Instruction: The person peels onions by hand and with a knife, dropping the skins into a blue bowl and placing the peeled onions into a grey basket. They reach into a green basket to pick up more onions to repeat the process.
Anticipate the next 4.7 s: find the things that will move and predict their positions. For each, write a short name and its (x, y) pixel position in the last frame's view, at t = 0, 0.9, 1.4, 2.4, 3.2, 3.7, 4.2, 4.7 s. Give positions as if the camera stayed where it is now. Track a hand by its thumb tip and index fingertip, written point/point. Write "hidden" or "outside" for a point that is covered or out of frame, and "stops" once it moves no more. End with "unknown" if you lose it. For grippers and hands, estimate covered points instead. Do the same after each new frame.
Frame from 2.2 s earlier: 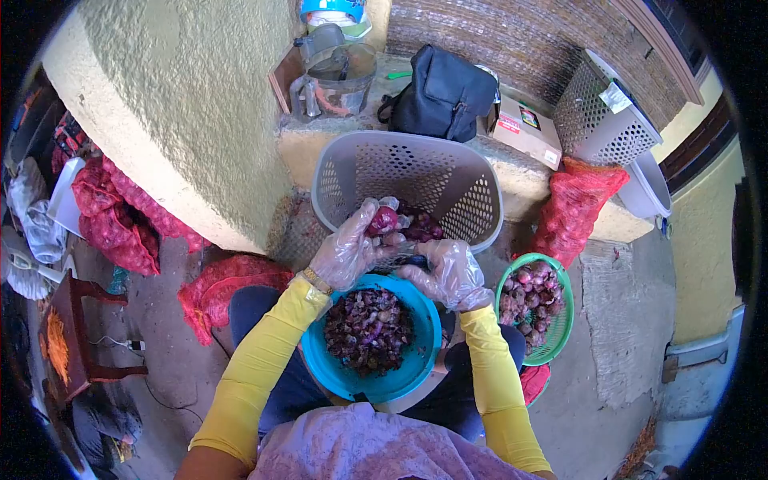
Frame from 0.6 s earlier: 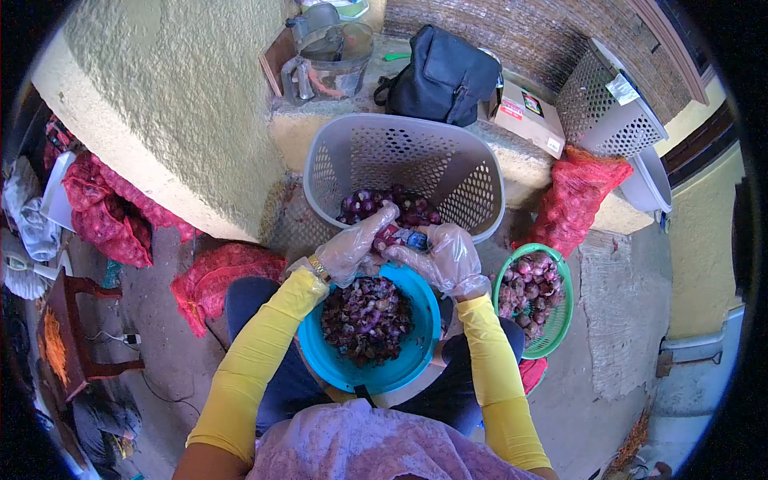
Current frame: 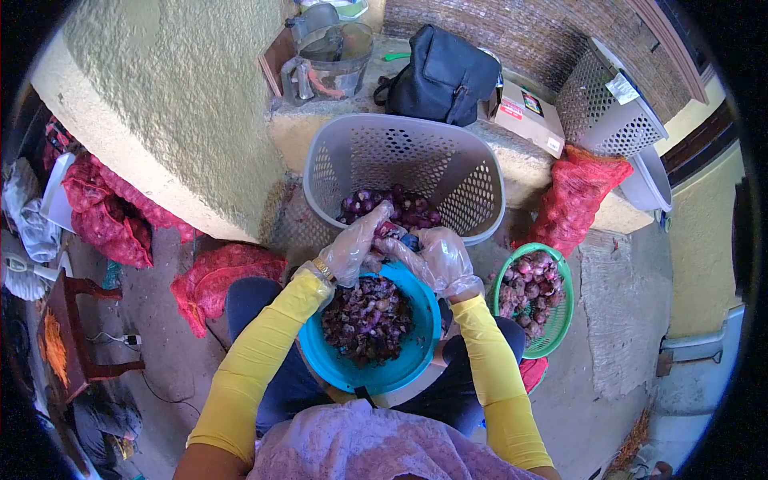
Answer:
red onion: (384, 233) (385, 225) (386, 226) (388, 224) (391, 244) (387, 247) stops
small blue-handled knife: (407, 240) (401, 264) (403, 263) (411, 252) (417, 241) (413, 243) stops
left hand: (385, 204)/(401, 235) (377, 193)/(404, 212) (380, 197)/(406, 214) (384, 204)/(407, 213) (398, 212)/(414, 244) (395, 211)/(415, 242) (397, 214)/(414, 243) (402, 230)/(412, 246)
right hand: (389, 248)/(407, 249) (387, 284)/(400, 257) (387, 280)/(405, 261) (393, 267)/(408, 246) (397, 264)/(425, 236) (394, 269)/(420, 233) (391, 262)/(408, 238) (392, 257)/(401, 250)

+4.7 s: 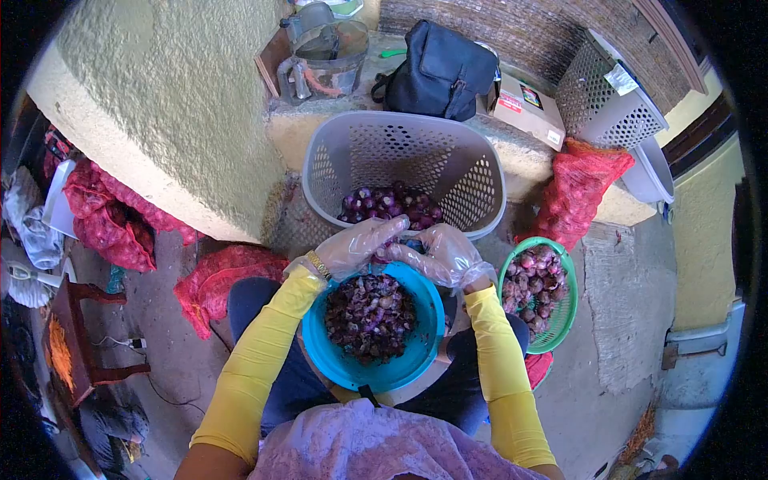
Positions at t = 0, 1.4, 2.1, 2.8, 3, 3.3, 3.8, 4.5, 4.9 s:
red onion: (384, 248) (395, 210) (399, 215) (398, 219) (397, 218) (398, 220) (400, 217) (391, 203) (389, 203)
small blue-handled knife: (409, 244) (420, 219) (421, 216) (421, 214) (422, 217) (421, 212) (416, 238) (409, 273) (402, 283)
left hand: (401, 227)/(412, 242) (381, 195)/(405, 191) (389, 202)/(409, 195) (389, 203)/(408, 194) (387, 201)/(403, 190) (392, 204)/(407, 192) (395, 206)/(405, 194) (391, 201)/(397, 179) (393, 219)/(388, 174)
right hand: (392, 254)/(402, 246) (396, 234)/(417, 225) (398, 231)/(425, 218) (407, 218)/(424, 215) (403, 218)/(411, 214) (410, 216)/(407, 228) (412, 208)/(411, 239) (395, 300)/(421, 274) (388, 308)/(414, 284)

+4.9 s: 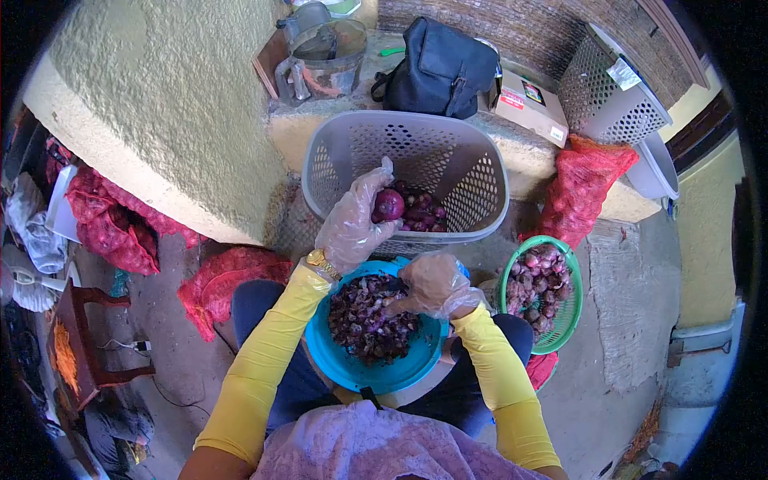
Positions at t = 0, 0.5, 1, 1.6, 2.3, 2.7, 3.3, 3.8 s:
red onion: hidden hidden hidden hidden hidden (531, 264) (420, 243) (415, 245)
small blue-handled knife: (403, 285) (396, 294) (411, 287) hidden hidden (544, 269) (454, 237) (451, 242)
left hand: (392, 221)/(387, 175) (386, 196)/(369, 186) (386, 198)/(387, 195) (388, 201)/(392, 200) (379, 196)/(385, 197) (399, 221)/(401, 206) (423, 262)/(431, 220) (396, 253)/(407, 223)
right hand: (389, 310)/(415, 286) (405, 304)/(415, 290) (431, 291)/(420, 281) (544, 296)/(553, 292) (531, 334)/(536, 333) (520, 274)/(520, 267) (431, 233)/(430, 229) (411, 251)/(418, 223)

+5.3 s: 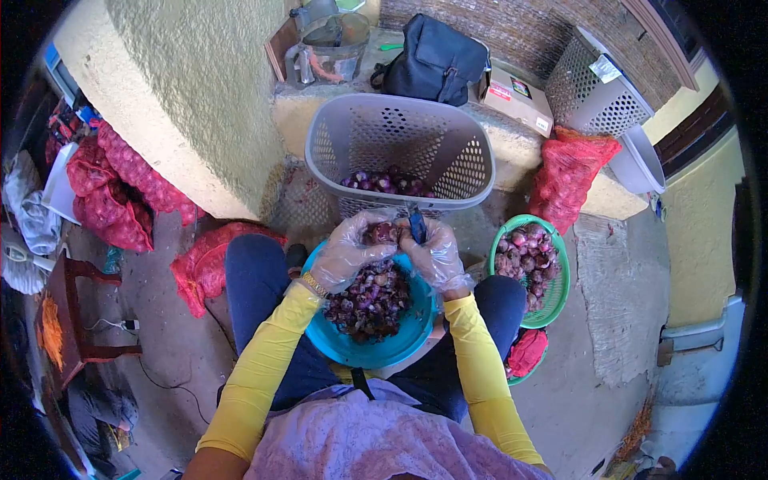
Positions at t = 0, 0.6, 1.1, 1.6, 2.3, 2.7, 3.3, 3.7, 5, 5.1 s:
red onion: (382, 234) (381, 218) (375, 216) (367, 215) (374, 227) (377, 232) (375, 232) (379, 232) (363, 221) (368, 221)
small blue-handled knife: (416, 226) (421, 217) (425, 218) (406, 210) (408, 225) (404, 232) (401, 231) (401, 231) (384, 234) (389, 231)
left hand: (390, 250)/(390, 221) (385, 229)/(388, 201) (381, 225)/(384, 196) (349, 199)/(376, 191) (352, 199)/(392, 215) (359, 202)/(394, 221) (357, 197)/(400, 220) (366, 198)/(402, 218) (333, 203)/(372, 203) (335, 199)/(376, 203)
right hand: (400, 235)/(396, 230) (402, 226)/(397, 220) (420, 226)/(407, 222) (414, 227)/(401, 226) (385, 242)/(403, 222) (375, 253)/(399, 223) (374, 251)/(400, 226) (373, 249)/(405, 231) (367, 233)/(377, 236) (373, 229)/(376, 234)

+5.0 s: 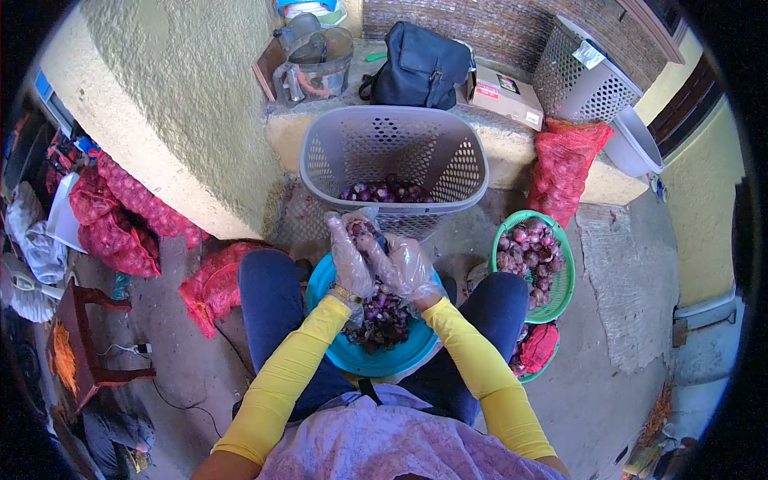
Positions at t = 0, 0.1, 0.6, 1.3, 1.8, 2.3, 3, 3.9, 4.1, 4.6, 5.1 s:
small blue-handled knife: (380, 242) (385, 239) (383, 239) (381, 240) (390, 237) (406, 231) (407, 226) (392, 240) (390, 242) (399, 245) (398, 258)
left hand: (329, 216)/(368, 214) (331, 213)/(371, 213) (337, 215)/(382, 218) (338, 213)/(386, 211) (344, 211)/(386, 209) (322, 205)/(354, 205) (333, 202)/(364, 212) (347, 206)/(380, 224) (347, 206)/(380, 223) (359, 212)/(378, 215) (353, 211)/(369, 210)
right hand: (364, 242)/(375, 245) (368, 238)/(374, 243) (365, 244)/(377, 246) (365, 245)/(376, 243) (375, 233)/(377, 243) (389, 230)/(397, 234) (383, 248)/(407, 231) (375, 256)/(397, 239) (374, 256)/(399, 244) (380, 253)/(405, 249) (379, 278)/(406, 259)

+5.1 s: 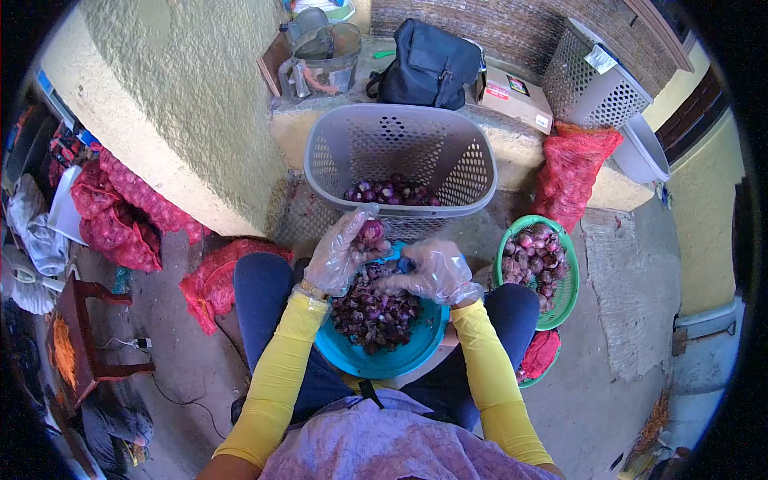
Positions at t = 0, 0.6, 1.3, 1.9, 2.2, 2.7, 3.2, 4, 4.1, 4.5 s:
red onion: (371, 232) (379, 243) (380, 235) (392, 230) (394, 221) (384, 203) (388, 204) (396, 218) (393, 218) (377, 208)
small blue-handled knife: (403, 264) (403, 245) (413, 242) (411, 236) (408, 243) (406, 267) (422, 227) (420, 232) (421, 229) (405, 248)
left hand: (358, 215)/(375, 213) (367, 218)/(388, 229) (374, 214)/(391, 217) (386, 208)/(406, 220) (386, 197)/(408, 209) (374, 186)/(395, 197) (374, 179)/(404, 197) (387, 195)/(410, 212) (388, 199)/(406, 210) (374, 192)/(390, 189)
right hand: (383, 284)/(411, 264) (383, 263)/(403, 240) (392, 254)/(416, 240) (395, 244)/(408, 229) (392, 249)/(404, 238) (392, 283)/(413, 266) (401, 243)/(418, 231) (405, 235)/(425, 238) (408, 232)/(428, 236) (391, 256)/(413, 247)

